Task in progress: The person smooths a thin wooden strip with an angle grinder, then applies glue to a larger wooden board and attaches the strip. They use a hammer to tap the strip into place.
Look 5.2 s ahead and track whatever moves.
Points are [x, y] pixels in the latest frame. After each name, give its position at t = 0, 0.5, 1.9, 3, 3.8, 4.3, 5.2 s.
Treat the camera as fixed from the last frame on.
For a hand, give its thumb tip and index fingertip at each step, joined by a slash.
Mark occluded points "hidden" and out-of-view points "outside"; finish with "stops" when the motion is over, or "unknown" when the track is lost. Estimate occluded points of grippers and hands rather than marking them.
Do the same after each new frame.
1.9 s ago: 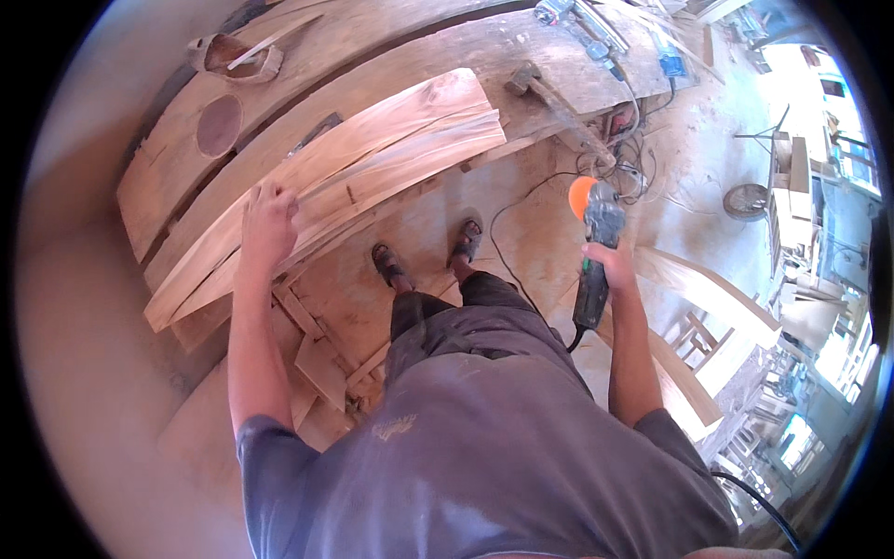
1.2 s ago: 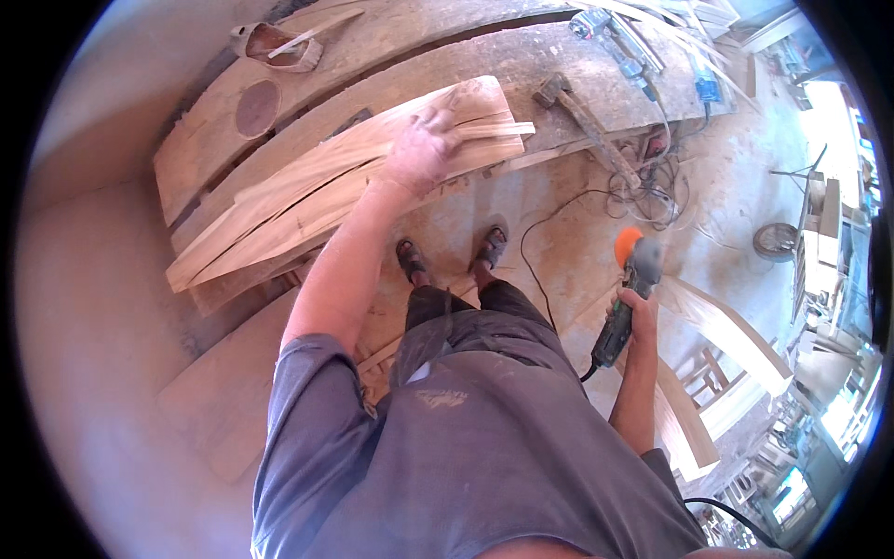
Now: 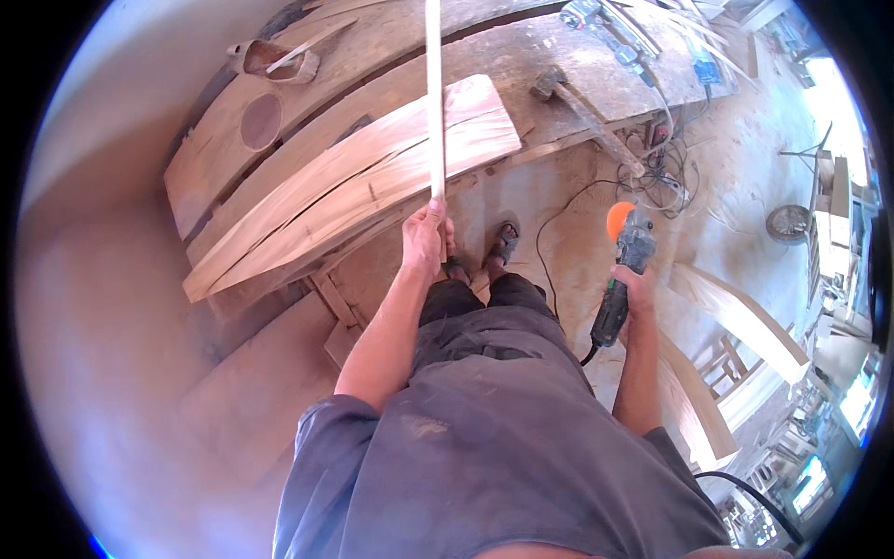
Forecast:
angle grinder with orange disc: [623, 273] [576, 248] [495, 203] [556, 148] [493, 199] [478, 207] [541, 188]
long thin wooden strip: [434, 98] [487, 143] [490, 128] [486, 136] [487, 127] [488, 128] [471, 149]
left hand: [436, 199]/[447, 218] [417, 213]/[412, 236] [397, 224]/[398, 236] [397, 223]/[399, 234] [397, 222]/[398, 234] [397, 221]/[396, 236] [377, 251]/[368, 268]
right hand: [614, 269]/[619, 265] [558, 259]/[573, 243] [481, 230]/[508, 196] [532, 155]/[546, 139] [474, 227]/[502, 190] [470, 233]/[500, 197] [517, 209]/[538, 182]

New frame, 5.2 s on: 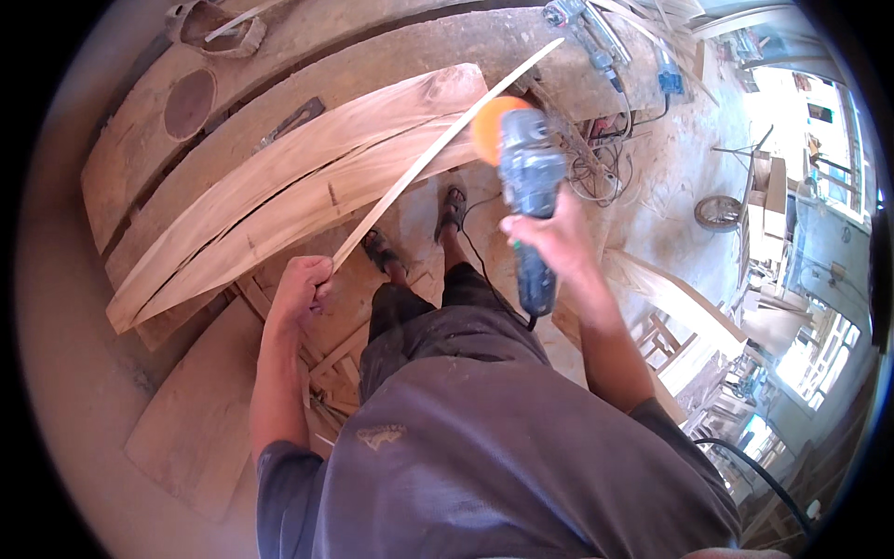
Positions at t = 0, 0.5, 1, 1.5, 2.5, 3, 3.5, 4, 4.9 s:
angle grinder with orange disc: [531, 196] [505, 194] [484, 212] [482, 218] [553, 152] [449, 230] [577, 164] [460, 230] [524, 181]
long thin wooden strip: [440, 144] [432, 158] [427, 160] [428, 160] [430, 157] [431, 154] [421, 168] [406, 183] [407, 178]
left hand: [331, 260]/[322, 282] [324, 274]/[320, 297] [320, 272]/[323, 292] [321, 274]/[323, 293] [318, 274]/[320, 291] [320, 272]/[320, 288] [317, 288]/[309, 310] [301, 304]/[299, 327] [298, 305]/[300, 323]
right hand: [508, 219]/[523, 187] [487, 218]/[501, 185] [476, 240]/[499, 198] [476, 247]/[501, 205] [524, 164]/[536, 145] [447, 263]/[467, 219] [551, 168]/[563, 150] [455, 268]/[473, 220] [504, 199]/[518, 170]

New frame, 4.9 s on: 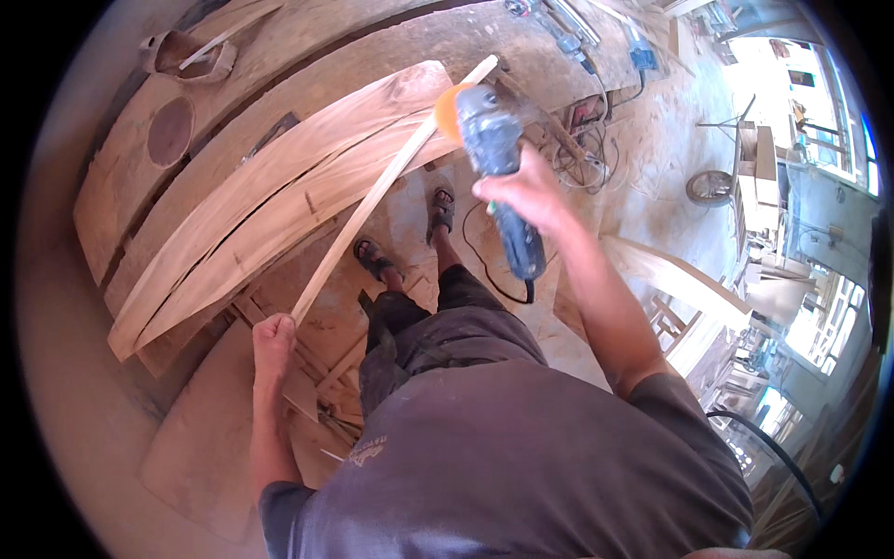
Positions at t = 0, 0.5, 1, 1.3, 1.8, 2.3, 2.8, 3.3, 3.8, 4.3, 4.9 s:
angle grinder with orange disc: [499, 170] [490, 200] [490, 157] [433, 206] [535, 126] [477, 150] [410, 212] [387, 230] [465, 151] [411, 213] [431, 199]
long thin wooden strip: [386, 182] [376, 173] [376, 178] [377, 180] [373, 170] [365, 178] [362, 179] [361, 179] [367, 173] [361, 183] [371, 170]
left hand: [290, 317]/[294, 335] [283, 316]/[287, 336] [283, 314]/[287, 331] [284, 313]/[288, 331] [277, 309]/[279, 330] [273, 306]/[275, 320] [273, 306]/[272, 318] [276, 306]/[278, 323] [279, 297]/[279, 318] [283, 286]/[282, 308] [291, 274]/[290, 292]
right hand: [479, 191]/[492, 161] [470, 227]/[484, 193] [469, 175]/[482, 149] [429, 239]/[448, 191] [513, 130]/[519, 121] [455, 168]/[465, 145] [398, 238]/[417, 197] [387, 262]/[406, 209] [439, 169]/[450, 145] [395, 244]/[412, 200] [411, 223]/[421, 195]

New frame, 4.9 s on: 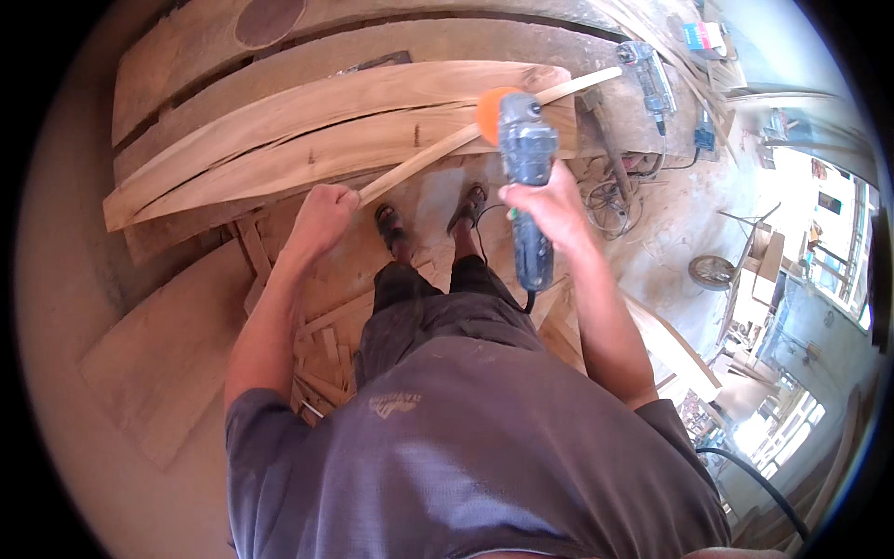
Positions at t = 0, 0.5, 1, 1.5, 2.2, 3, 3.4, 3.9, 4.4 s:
angle grinder with orange disc: [528, 179] [611, 196] [607, 210] [626, 211] [631, 183] [627, 184] [605, 164] [608, 136] [595, 73]
long thin wooden strip: [468, 134] [507, 118] [490, 91] [470, 92] [265, 149] [257, 187] [260, 169] stops
left hand: [352, 198]/[341, 216] [405, 186]/[392, 208] [418, 174]/[416, 188] [405, 180]/[417, 172] [396, 212]/[388, 201] [380, 152]/[403, 163] [615, 174]/[603, 162] [613, 118]/[613, 131] [481, 190]/[474, 189]
right hand: [505, 192]/[517, 172] [645, 207]/[602, 177] [641, 223]/[600, 193] [658, 221]/[623, 187] [664, 196]/[629, 166] [660, 191]/[619, 164] [630, 158]/[593, 137] [638, 140]/[606, 111] [596, 90]/[594, 57]

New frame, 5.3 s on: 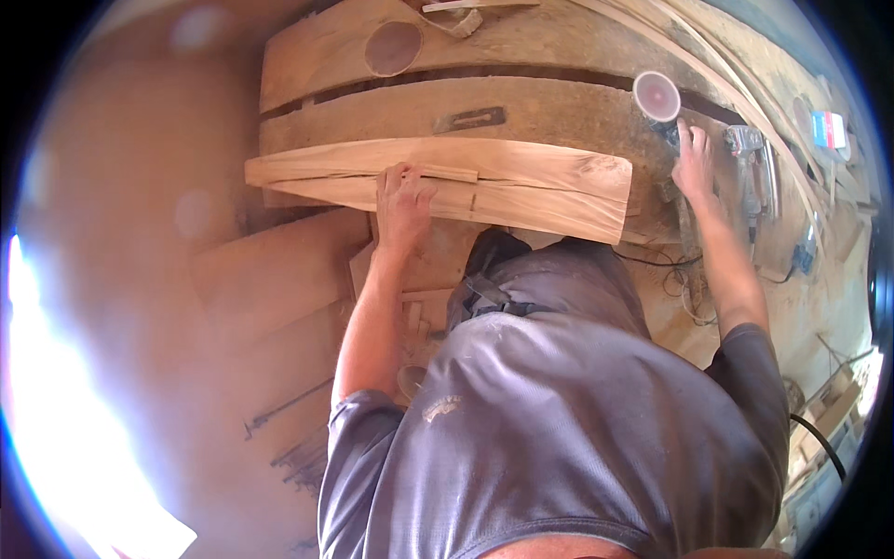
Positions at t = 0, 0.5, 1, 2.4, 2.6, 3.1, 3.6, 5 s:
long thin wooden strip: [366, 172] [357, 170] [283, 229] [326, 189] [321, 194] [335, 187] [337, 185] [324, 175]
left hand: [430, 191]/[422, 169] [387, 157]/[385, 157] [309, 222]/[311, 216] [354, 196]/[354, 188] [341, 193]/[342, 185] [274, 192]/[271, 187] [277, 189]/[273, 184] [269, 187]/[265, 187]
right hand: [686, 157]/[682, 118] [658, 187]/[672, 167] [507, 283]/[510, 266] [412, 184]/[418, 179] [414, 183]/[417, 178] [418, 182]/[421, 177] [423, 183]/[426, 178] [388, 185]/[391, 176]

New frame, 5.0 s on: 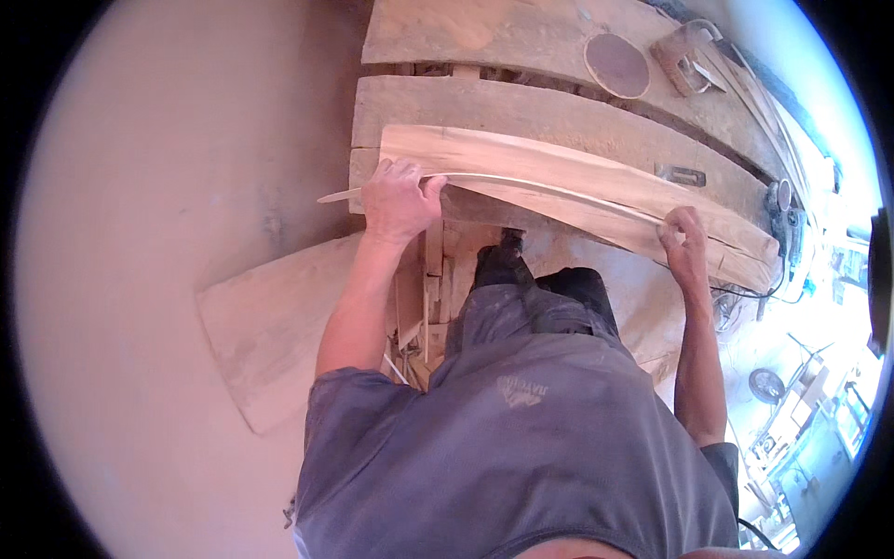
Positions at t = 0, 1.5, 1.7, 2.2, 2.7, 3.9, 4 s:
long thin wooden strip: [520, 183] [678, 263] [713, 301] [772, 246] [756, 242] [648, 181] [640, 173]
short flat wooden offcut: hidden hidden hidden [551, 138] [595, 139] stops
left hand: [441, 180]/[420, 178] [660, 225]/[644, 213] [686, 268]/[670, 265] [615, 149]/[600, 149] [695, 230]/[688, 241] [610, 239]/[601, 230] [607, 230]/[596, 220]
right hand: [660, 229]/[661, 220] [667, 247]/[661, 247] [703, 277]/[695, 283] [834, 243]/[827, 250] [803, 253]/[797, 241] [714, 124]/[715, 105] [713, 109]/[716, 86]

